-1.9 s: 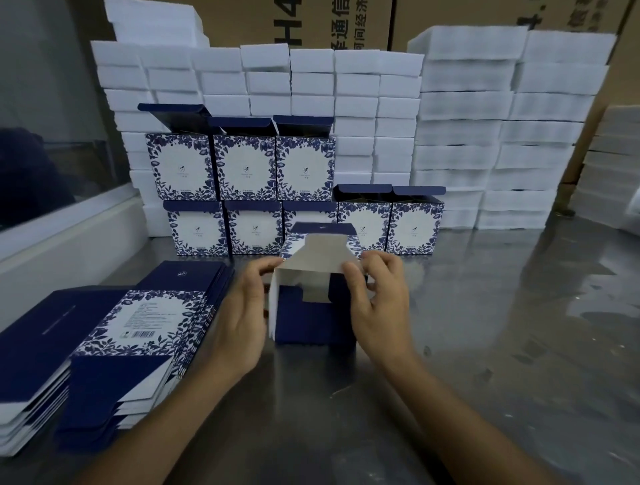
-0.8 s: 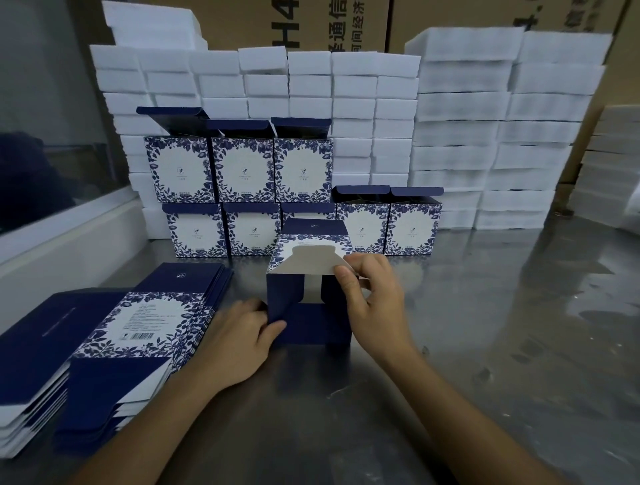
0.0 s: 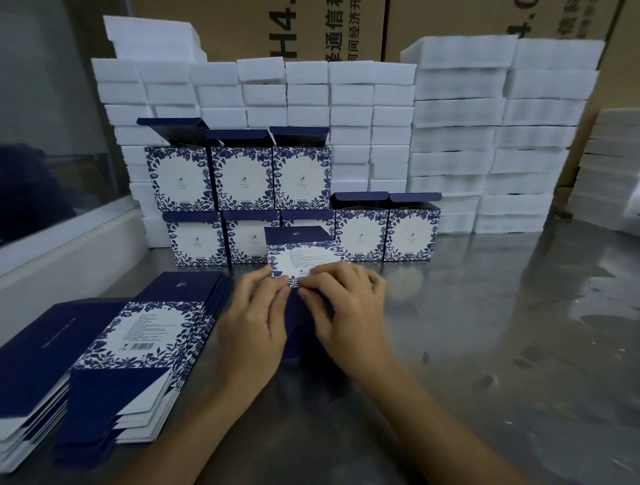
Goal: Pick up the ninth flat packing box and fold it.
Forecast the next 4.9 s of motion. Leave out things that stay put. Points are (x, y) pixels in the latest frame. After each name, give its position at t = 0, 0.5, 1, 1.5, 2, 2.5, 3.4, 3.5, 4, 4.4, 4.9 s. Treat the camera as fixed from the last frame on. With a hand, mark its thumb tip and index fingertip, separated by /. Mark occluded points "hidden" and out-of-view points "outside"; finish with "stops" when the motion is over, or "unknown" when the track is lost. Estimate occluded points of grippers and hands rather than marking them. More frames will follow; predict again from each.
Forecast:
navy and white floral packing box: (304, 290) (301, 289) (307, 291) (307, 291) (300, 281) (306, 281) (319, 294) (311, 283) (311, 290) (305, 287) (304, 289)
left hand: (282, 286)/(282, 278) (283, 290)/(280, 278) (300, 312)/(282, 278) (295, 320)/(274, 276) (305, 315)/(263, 276) (267, 300)/(254, 284) (321, 351)/(283, 310) (319, 347)/(277, 302) (316, 344)/(283, 303) (309, 339)/(275, 300) (309, 331)/(268, 269)
right hand: (305, 285)/(304, 283) (312, 281)/(311, 278) (339, 280)/(336, 274) (315, 311)/(335, 270) (332, 280)/(338, 272) (334, 295)/(346, 299) (362, 262)/(348, 272) (367, 259)/(363, 276) (369, 274)/(368, 306) (347, 284)/(354, 323) (340, 273)/(330, 294)

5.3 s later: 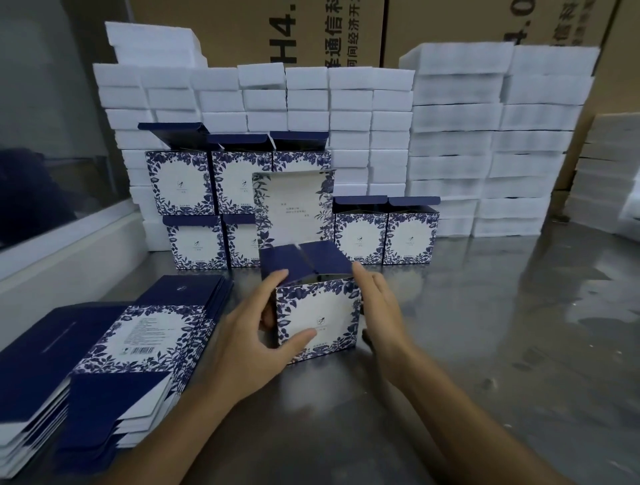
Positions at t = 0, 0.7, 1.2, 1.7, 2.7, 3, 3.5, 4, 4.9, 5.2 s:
navy and white floral packing box: (314, 303) (311, 294) (310, 293) (320, 290) (312, 312) (302, 310) (318, 309) (317, 294) (314, 306) (316, 305)
left hand: (316, 334)/(288, 267) (253, 291)/(269, 307) (267, 297)/(266, 337) (294, 309)/(280, 352) (258, 288)/(271, 287) (274, 296)/(249, 266) (299, 302)/(285, 263) (288, 292)/(291, 272) (291, 296)/(285, 278) (295, 304)/(281, 271)
right hand: (351, 262)/(342, 277) (330, 281)/(346, 259) (325, 283)/(346, 260) (333, 276)/(355, 258) (360, 273)/(344, 297) (351, 274)/(341, 269) (364, 265)/(359, 266) (306, 289)/(303, 278) (337, 284)/(340, 270) (360, 274)/(351, 263)

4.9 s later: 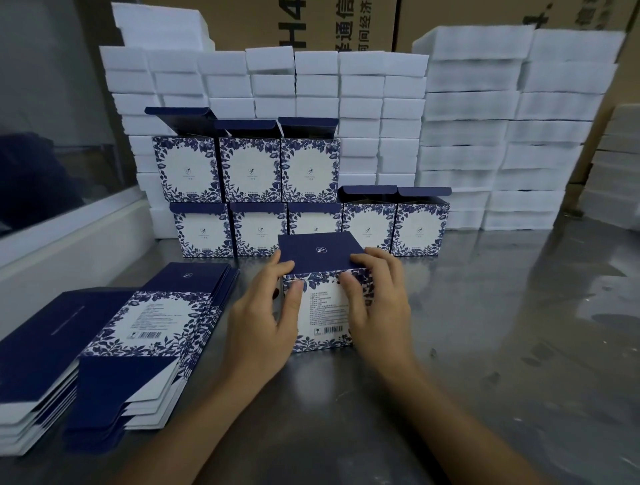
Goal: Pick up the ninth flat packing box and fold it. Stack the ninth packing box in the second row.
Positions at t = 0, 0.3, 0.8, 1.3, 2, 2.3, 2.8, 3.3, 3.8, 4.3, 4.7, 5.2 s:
navy and white floral packing box: (322, 295) (324, 294) (321, 282) (319, 291) (325, 310) (322, 298) (321, 301) (319, 299) (342, 278) (407, 162) (379, 171) (370, 168)
left hand: (300, 284)/(293, 266) (303, 293)/(290, 259) (296, 293)/(276, 265) (283, 287)/(259, 252) (297, 287)/(297, 263) (299, 285)/(304, 267) (292, 282)/(300, 266) (287, 284)/(294, 263) (321, 313)/(325, 266) (308, 324)/(303, 323) (309, 318)/(304, 315) (306, 319)/(300, 316)
right hand: (346, 274)/(349, 260) (370, 264)/(361, 253) (355, 276)/(384, 252) (337, 295)/(401, 233) (332, 281)/(341, 272) (317, 278)/(314, 270) (335, 274)/(337, 270) (357, 270)/(355, 267) (316, 309)/(388, 240) (370, 186)/(458, 141) (349, 183)/(409, 141) (342, 276)/(353, 277)

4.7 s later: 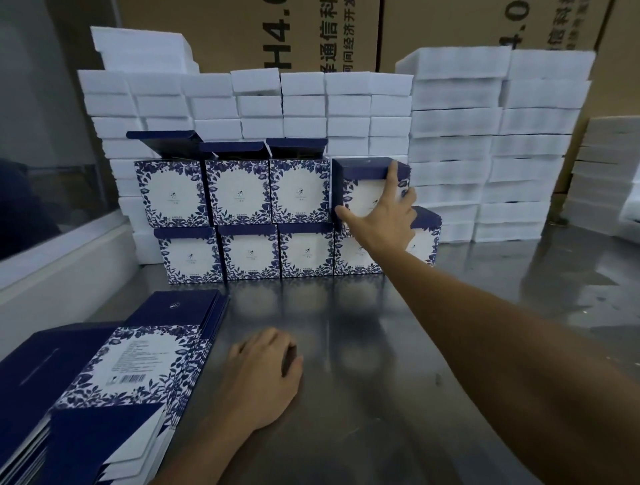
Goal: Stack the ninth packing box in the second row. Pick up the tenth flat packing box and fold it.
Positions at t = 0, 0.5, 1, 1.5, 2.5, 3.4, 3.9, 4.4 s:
navy and white floral packing box: (97, 370) (97, 370) (97, 370) (96, 376) (151, 324) (333, 335) (325, 324) (315, 311)
left hand: (302, 348)/(297, 344) (299, 349)/(292, 347) (287, 350)/(278, 340) (210, 348)/(164, 331) (231, 343)/(246, 292) (212, 298)/(253, 304) unknown
right hand: (338, 205)/(396, 162) (334, 299)/(345, 299) (346, 327)/(351, 323) (363, 328)/(364, 338) (343, 318)/(344, 334) (411, 304)/(406, 297) unknown

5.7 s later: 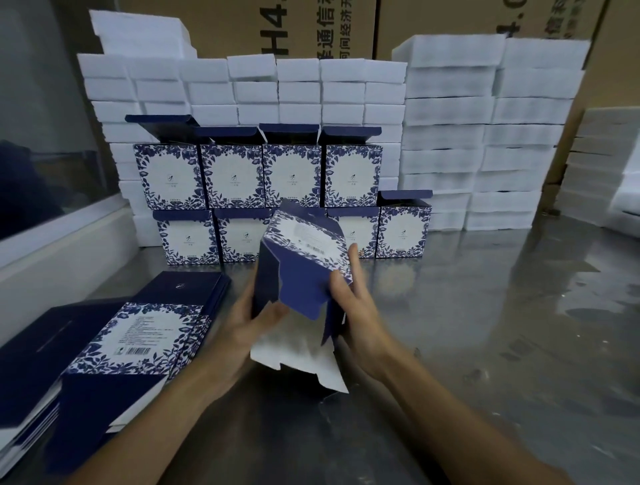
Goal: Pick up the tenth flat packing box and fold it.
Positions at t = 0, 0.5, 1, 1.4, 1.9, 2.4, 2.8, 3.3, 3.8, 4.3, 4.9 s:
navy and white floral packing box: (302, 285) (295, 282) (291, 273) (292, 273) (303, 279) (297, 271) (295, 265) (299, 273) (297, 274) (299, 285) (294, 290)
left hand: (293, 298)/(289, 261) (234, 268)/(267, 264) (219, 271)/(241, 268) (220, 269)/(239, 271) (262, 280)/(263, 282) (276, 302)/(282, 319) (282, 308)/(288, 327) (280, 306)/(282, 334) (277, 308)/(272, 308) (281, 298)/(272, 269) (265, 271)/(253, 285)
right hand: (319, 279)/(347, 242) (340, 266)/(319, 259) (365, 263)/(346, 276) (357, 300)/(331, 275) (327, 295)/(327, 298) (324, 282)/(344, 291) (306, 304)/(313, 344) (338, 286)/(334, 320) (355, 291)/(353, 318) (364, 262)/(336, 250) (331, 276)/(333, 264)

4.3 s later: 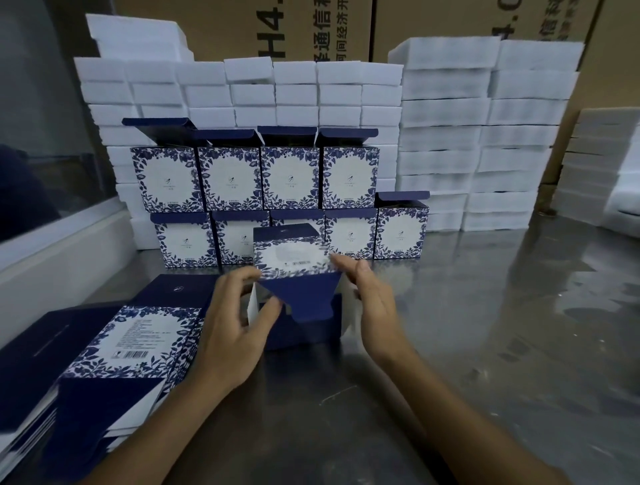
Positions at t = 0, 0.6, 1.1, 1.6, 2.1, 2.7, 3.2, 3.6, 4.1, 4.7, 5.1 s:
left hand: (279, 301)/(269, 272) (262, 275)/(251, 289) (269, 275)/(257, 290) (264, 278)/(258, 286) (248, 281)/(273, 274) (259, 293)/(250, 316) (272, 318)/(257, 339) (248, 291)/(253, 309) (266, 289)/(268, 279) (266, 284)/(264, 282) (272, 296)/(265, 275)
right hand: (361, 264)/(334, 252) (329, 279)/(330, 267) (334, 281)/(337, 268) (326, 317)/(327, 298) (340, 272)/(339, 280) (333, 276)/(336, 284) (332, 275)/(333, 283) (332, 276)/(330, 282) (287, 284)/(283, 285) (298, 282)/(300, 281) (322, 282)/(324, 275)

